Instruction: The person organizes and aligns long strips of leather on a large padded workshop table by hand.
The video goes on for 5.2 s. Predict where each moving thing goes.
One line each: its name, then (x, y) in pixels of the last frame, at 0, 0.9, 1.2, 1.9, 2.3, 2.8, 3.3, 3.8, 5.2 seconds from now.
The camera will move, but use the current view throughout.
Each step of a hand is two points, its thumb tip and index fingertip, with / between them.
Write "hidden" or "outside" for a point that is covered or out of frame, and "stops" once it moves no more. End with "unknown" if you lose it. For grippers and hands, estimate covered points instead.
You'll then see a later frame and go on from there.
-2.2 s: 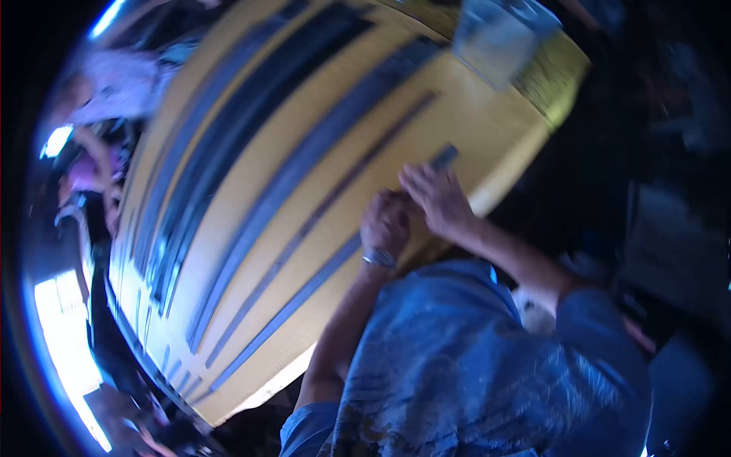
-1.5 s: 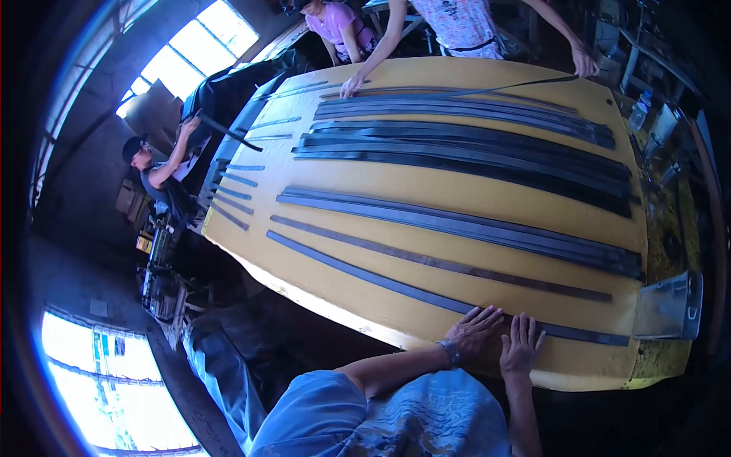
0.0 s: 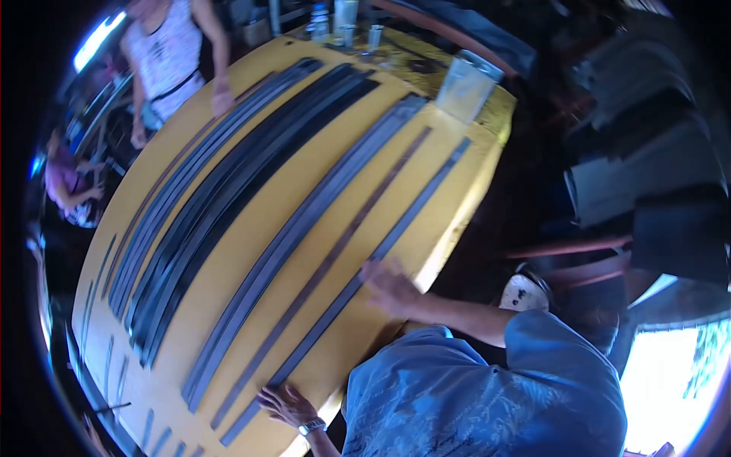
grey leather strip: (356, 282) (356, 282) (356, 282) (309, 338) (315, 329) (307, 319) (297, 322) (265, 314) (311, 227)
left hand: (285, 385)/(261, 387) (301, 352)/(285, 361) (345, 310)/(328, 312) (266, 398)/(259, 397) (258, 393)/(259, 395) (227, 395)/(223, 388) (202, 427)/(197, 423) (188, 407)/(187, 407) (201, 388)/(208, 394)
right hand: (368, 301)/(362, 271) (455, 156)/(459, 140) (413, 222)/(400, 199) (397, 261)/(381, 240) (399, 259)/(383, 237) (351, 303)/(351, 306) (423, 179)/(414, 178) (457, 105)/(449, 104) (385, 139)/(396, 131)

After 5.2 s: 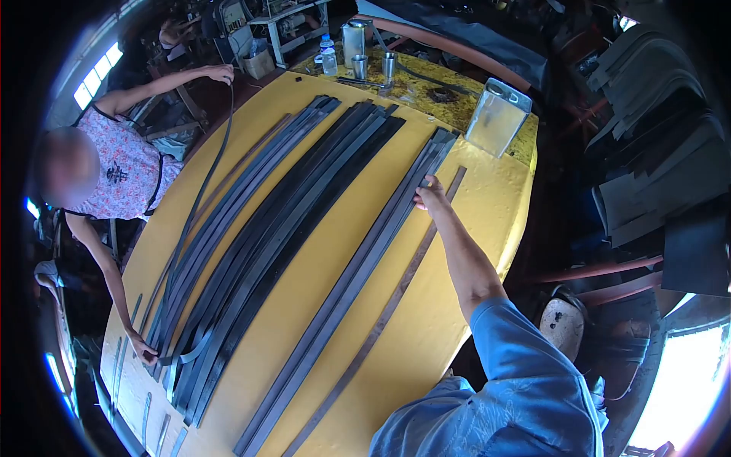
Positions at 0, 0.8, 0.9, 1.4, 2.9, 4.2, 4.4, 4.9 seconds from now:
grey leather strip: (349, 290) (337, 309) (327, 333) (274, 419) (235, 444) (206, 389) (226, 419) (305, 398)
left hand: (252, 449)/(259, 452) (243, 455)/(251, 456) (243, 455)/(246, 453) outside (213, 456)/(211, 453) (164, 414)/(161, 408) outside/(184, 451) outside
right hand: (413, 186)/(422, 175) (401, 281)/(399, 258) (387, 328)/(379, 307) (315, 447)/(297, 439) (252, 438)/(235, 430) (287, 339)/(280, 328) (308, 348)/(297, 337) (346, 325)/(333, 316)

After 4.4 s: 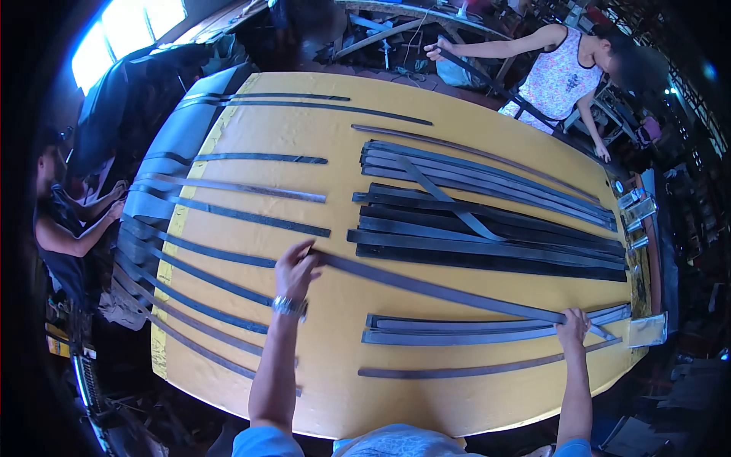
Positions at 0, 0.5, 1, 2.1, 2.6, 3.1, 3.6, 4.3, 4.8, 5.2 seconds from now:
grey leather strip: (457, 296) (512, 349) (541, 334) (529, 223) (522, 206) (524, 197) (537, 208) (594, 328) (590, 320) (459, 296)
left hand: (314, 256)/(311, 240) (324, 355)/(313, 343) (329, 348)/(321, 343) (397, 175)/(397, 180) (386, 166)/(386, 168) (382, 166)/(384, 169) (386, 169)/(387, 173) (337, 240)/(323, 230) (407, 315)/(387, 303) (388, 328)/(366, 316)
right hand: (555, 326)/(561, 315) (561, 337)/(563, 325) (587, 325)/(589, 314) (653, 293)/(655, 280) (659, 255)/(659, 242) (657, 255)/(657, 244) (654, 265)/(654, 246) (668, 326)/(673, 314) (630, 320)/(646, 308) (602, 316)/(608, 305)

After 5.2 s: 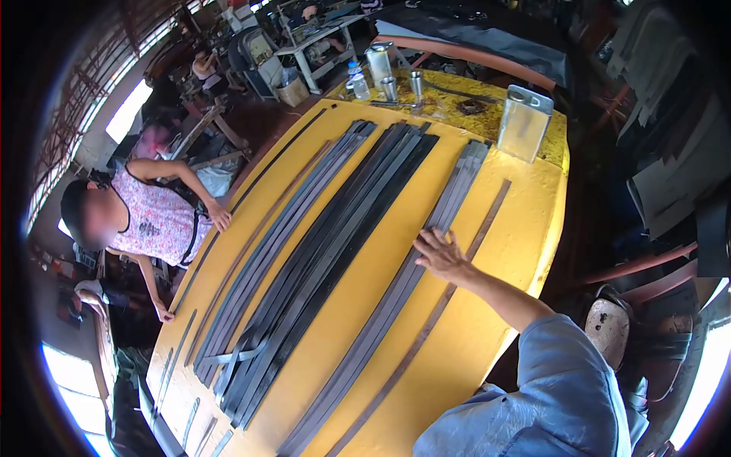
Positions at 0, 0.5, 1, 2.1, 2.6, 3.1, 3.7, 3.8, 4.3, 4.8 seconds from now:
black leather strip: hidden hidden hidden hidden hidden (264, 366) (262, 365) (263, 363) (267, 354) (282, 355)
left hand: (282, 445)/(274, 447) (307, 454)/outside outside/(325, 455) outside outside (237, 424)/(230, 424) (215, 426)/(214, 428) (220, 428)/(219, 428) (233, 447)/(229, 441) outside
right hand: (417, 258)/(415, 235) (416, 327)/(396, 306) (367, 437)/(349, 425) (386, 442)/(373, 429) outside/(352, 456) outside/(358, 453) (266, 439)/(264, 430) (244, 432)/(247, 422) (241, 436)/(228, 424) (279, 366)/(273, 358)

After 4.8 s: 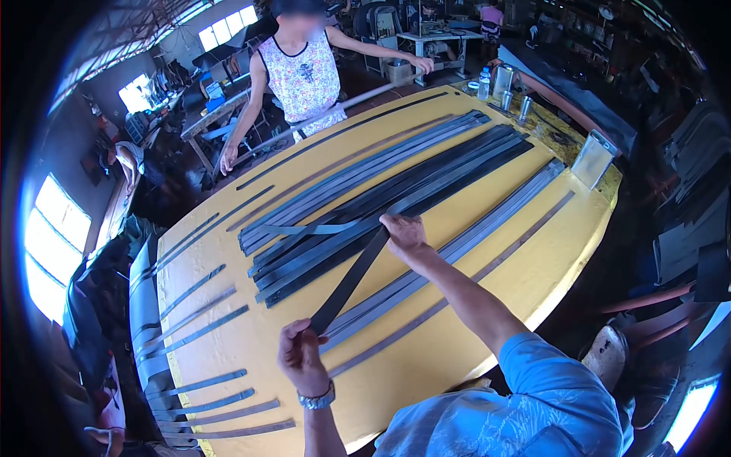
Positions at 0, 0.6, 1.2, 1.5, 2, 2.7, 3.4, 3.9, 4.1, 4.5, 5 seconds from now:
black leather strip: (391, 226) (406, 216) (443, 254) (485, 286) (464, 326) (457, 313) stops
left hand: (306, 332)/(306, 322) (261, 402)/(248, 390) outside outside/(257, 454) (325, 413)/(318, 411) (325, 411)/(310, 413) (522, 351)/(516, 341) (521, 350)/(516, 341) (512, 347)/(508, 338) (514, 347)/(511, 343) (526, 337)/(521, 333)
right hand: (389, 230)/(387, 222) (475, 154)/(471, 144) (534, 134)/(529, 118) (587, 145)/(584, 126) (573, 238)/(575, 216) (513, 303)/(509, 279) (428, 301)/(426, 278) stops

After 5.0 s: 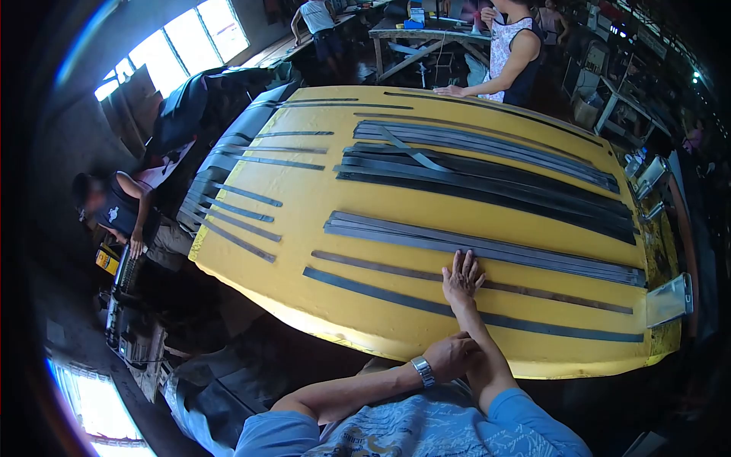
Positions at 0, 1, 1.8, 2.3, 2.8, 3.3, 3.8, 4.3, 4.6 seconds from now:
brown leather strip: (459, 281) (459, 281) (459, 281) (459, 281) (461, 286) (469, 279) (425, 305) (468, 351) (472, 347)
left hand: (476, 356)/(476, 350) (440, 358)/(451, 346) (323, 252)/(319, 240) (335, 269)/(333, 261) (325, 250)/(303, 242) (314, 217)/(317, 208) (209, 206)/(203, 194) (244, 262)/(252, 261) (274, 268)/(277, 269)
right hand: (444, 269)/(460, 251) (443, 263)/(459, 251) (409, 277)/(423, 261) (478, 310)/(500, 301) (477, 303)/(494, 279) (424, 276)/(434, 243) (594, 317)/(598, 306) (612, 360)/(619, 348) (623, 355)/(632, 341)

